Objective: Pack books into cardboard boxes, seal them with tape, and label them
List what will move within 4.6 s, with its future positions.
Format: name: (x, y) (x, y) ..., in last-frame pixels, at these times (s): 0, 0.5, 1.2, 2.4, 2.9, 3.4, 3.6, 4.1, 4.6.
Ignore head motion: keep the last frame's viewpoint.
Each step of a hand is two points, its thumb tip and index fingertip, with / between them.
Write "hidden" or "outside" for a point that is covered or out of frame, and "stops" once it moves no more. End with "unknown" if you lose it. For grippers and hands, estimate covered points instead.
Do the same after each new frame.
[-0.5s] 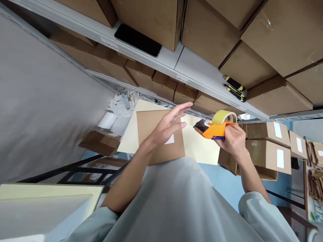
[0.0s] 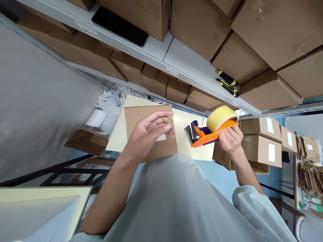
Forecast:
orange and blue tape dispenser: (213, 129) (218, 128) (210, 109) (200, 64) (203, 65) hidden hidden hidden hidden
left hand: (172, 124)/(173, 116) (167, 136)/(163, 136) (162, 109)/(158, 109) (162, 74)/(163, 79) (166, 102)/(167, 105) (178, 141)/(177, 137) stops
right hand: (214, 132)/(218, 140) (220, 132)/(221, 140) (204, 115)/(207, 115) (201, 72)/(206, 65) (202, 81)/(203, 73) (184, 140)/(182, 139) (183, 145)/(178, 140) (179, 146)/(176, 148) (179, 147)/(174, 145)

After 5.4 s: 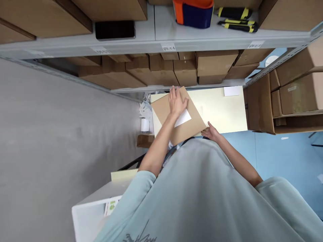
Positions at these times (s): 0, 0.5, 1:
cardboard box with white label: (179, 116) (184, 113) (200, 106)
left hand: (189, 99)/(182, 90) (163, 90)/(163, 89) (178, 108)/(175, 103)
right hand: (208, 122)/(203, 126) (216, 120)/(211, 119) (227, 105)/(228, 101)

